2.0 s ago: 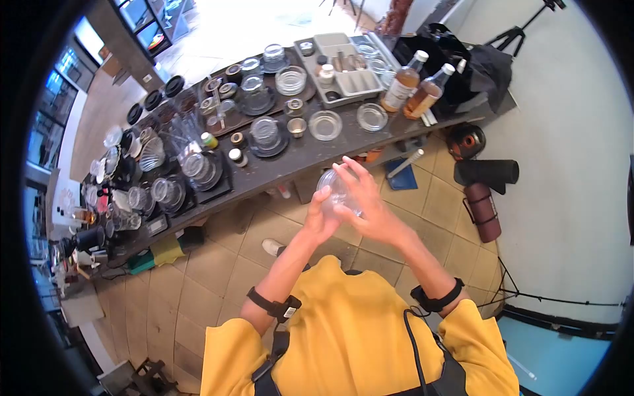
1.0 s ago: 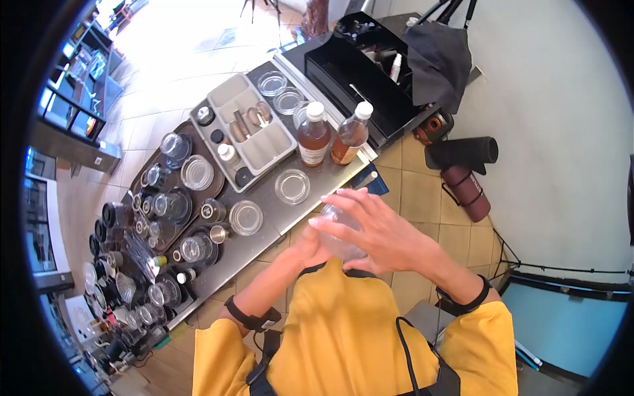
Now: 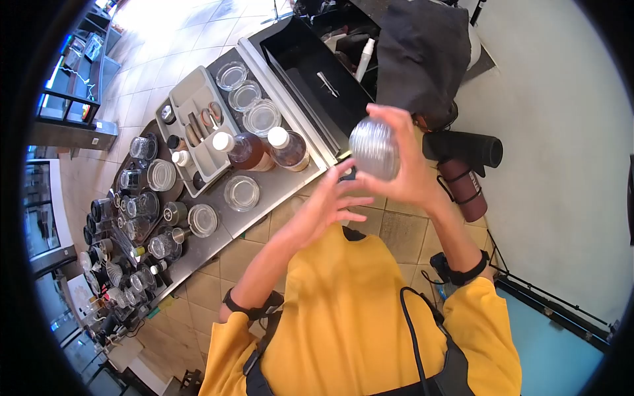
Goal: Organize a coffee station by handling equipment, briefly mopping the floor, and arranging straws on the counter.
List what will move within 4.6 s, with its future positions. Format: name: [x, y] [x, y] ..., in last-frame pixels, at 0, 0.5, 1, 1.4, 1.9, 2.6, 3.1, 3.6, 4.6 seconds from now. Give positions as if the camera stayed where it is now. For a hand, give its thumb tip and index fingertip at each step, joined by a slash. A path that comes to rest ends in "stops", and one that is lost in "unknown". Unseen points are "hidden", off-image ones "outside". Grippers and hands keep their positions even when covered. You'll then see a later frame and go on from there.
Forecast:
clear ribbed glass cup: [374, 148] [314, 94] [321, 99] [324, 97] [328, 100] [335, 104] [338, 117] stops
left hand: [332, 166]/[362, 171] [183, 174]/[209, 164] [266, 78]/[276, 74] [320, 94]/[326, 88] [328, 94]/[333, 89] [331, 100]/[338, 98] [331, 108]/[337, 104] [317, 80]/[324, 77] [171, 227]/[172, 213]
right hand: [362, 178]/[366, 113] [317, 110]/[315, 72] [320, 117]/[327, 81] [319, 117]/[330, 81] [312, 122]/[333, 79] [335, 110]/[345, 84] [376, 139]/[376, 128] [358, 166]/[358, 166] [355, 196]/[355, 196]

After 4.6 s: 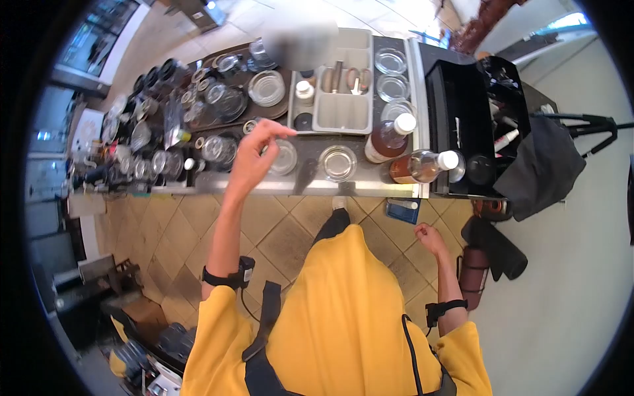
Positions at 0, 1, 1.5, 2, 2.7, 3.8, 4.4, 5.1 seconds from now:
bundle of wrapped black straws: hidden [183, 109] [183, 109] [183, 109] [183, 109] [130, 152] [124, 173] [124, 178]
left hand: [275, 146]/[292, 135] [217, 298]/[218, 292] [164, 260]/[165, 252] [121, 197]/[123, 189] [109, 165]/[111, 161] [93, 142]/[97, 133] [96, 149]/[99, 142] [97, 152]/[100, 145]
right hand: [416, 232]/[415, 231] [317, 234]/[322, 234] [180, 210]/[183, 211] [151, 136]/[152, 138] [166, 118]/[169, 112] [105, 160]/[110, 160] [167, 118]/[174, 114] [172, 119]/[179, 116]

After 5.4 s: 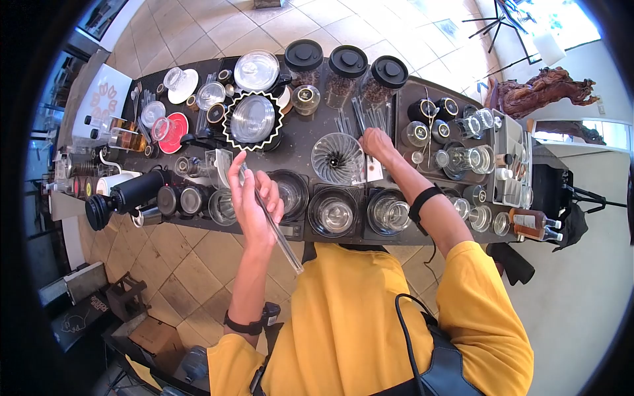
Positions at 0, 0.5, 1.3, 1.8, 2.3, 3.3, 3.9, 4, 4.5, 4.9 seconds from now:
bundle of wrapped black straws: [269, 218] [273, 218] [317, 202] [321, 226] [327, 236] [301, 191] [283, 203] [279, 205] [281, 198] [279, 198]
left hand: [246, 170]/[245, 151] [246, 169]/[244, 148] [265, 180]/[266, 153] [282, 200]/[285, 173] [324, 207]/[298, 174] [244, 172]/[249, 150] [229, 163]/[234, 138] [231, 164]/[239, 140] [233, 160]/[239, 142] [236, 157]/[237, 143]
right hand: [360, 140]/[367, 139] [367, 126]/[375, 128] [314, 216]/[313, 213] [319, 254]/[329, 258] [329, 270]/[350, 278] [335, 203]/[315, 215] [332, 270]/[309, 237] [333, 272]/[309, 242] [329, 267]/[316, 255] [330, 256]/[314, 251]

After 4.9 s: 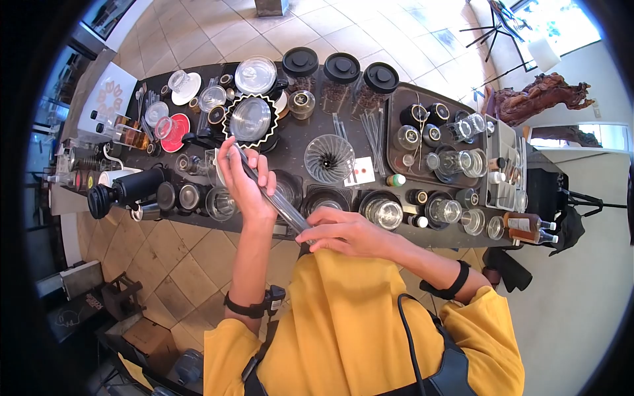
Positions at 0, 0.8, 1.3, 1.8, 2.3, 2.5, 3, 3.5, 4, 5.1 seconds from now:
bundle of wrapped black straws: [272, 194] [287, 201] [283, 213] [267, 220] [267, 220] [266, 219] [267, 216] [284, 207] [304, 210] [256, 189]
left hand: [233, 149]/[234, 137] [257, 153]/[263, 140] [254, 162]/[260, 149] [240, 172]/[244, 158] [243, 172]/[248, 158] [243, 172]/[248, 158] [246, 167]/[245, 152] [271, 158]/[268, 141] [290, 169]/[290, 156] [236, 146]/[212, 134]
right hand: [317, 246]/[301, 239] [327, 256]/[306, 254] [377, 135]/[383, 135] [372, 142]/[377, 138] [368, 144]/[374, 144] [366, 144]/[374, 145] [364, 135]/[373, 136] [322, 172]/[330, 170] [306, 210]/[313, 199] [311, 234]/[301, 229]

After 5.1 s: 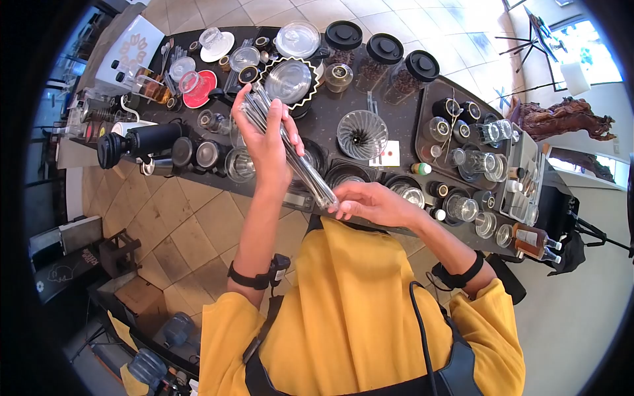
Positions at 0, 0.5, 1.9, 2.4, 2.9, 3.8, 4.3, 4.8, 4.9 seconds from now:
bundle of wrapped black straws: [292, 150] [299, 160] [318, 226] [311, 224] [308, 223] [309, 200] [319, 191] [331, 205] [331, 206]
left hand: [279, 102]/[253, 86] [287, 116]/[267, 94] [326, 187]/[320, 168] [320, 182]/[316, 167] [319, 181]/[313, 164] [314, 158]/[297, 132] [328, 150]/[331, 142] [333, 161]/[338, 167] [340, 168]/[342, 171]
right hand: [341, 206]/[329, 200] [333, 221]/[322, 192] [379, 129]/[383, 125] [378, 126]/[382, 122] [380, 122]/[384, 122] [392, 107]/[403, 115] [371, 151]/[376, 155] [338, 197]/[347, 205] [337, 200]/[347, 209]

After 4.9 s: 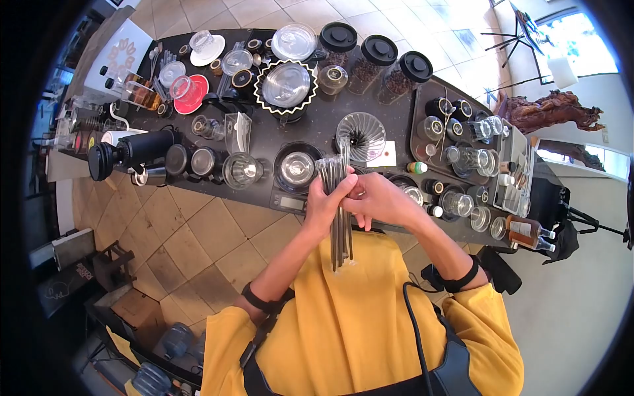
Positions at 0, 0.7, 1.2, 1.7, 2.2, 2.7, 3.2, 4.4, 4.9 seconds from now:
bundle of wrapped black straws: [338, 210] [337, 211] [323, 201] [294, 178] [291, 178] [290, 178] [291, 177] [471, 269] [503, 289]
left hand: [346, 172]/[346, 175] [351, 177]/[349, 180] [332, 164]/[333, 165] unknown
right hand: [344, 203]/[353, 212] [345, 164]/[340, 140] [333, 173]/[330, 145] [317, 218]/[314, 197] [313, 221]/[315, 199] [313, 218]/[316, 203] [315, 215]/[321, 208] [460, 302]/[457, 280] [484, 316]/[486, 297]

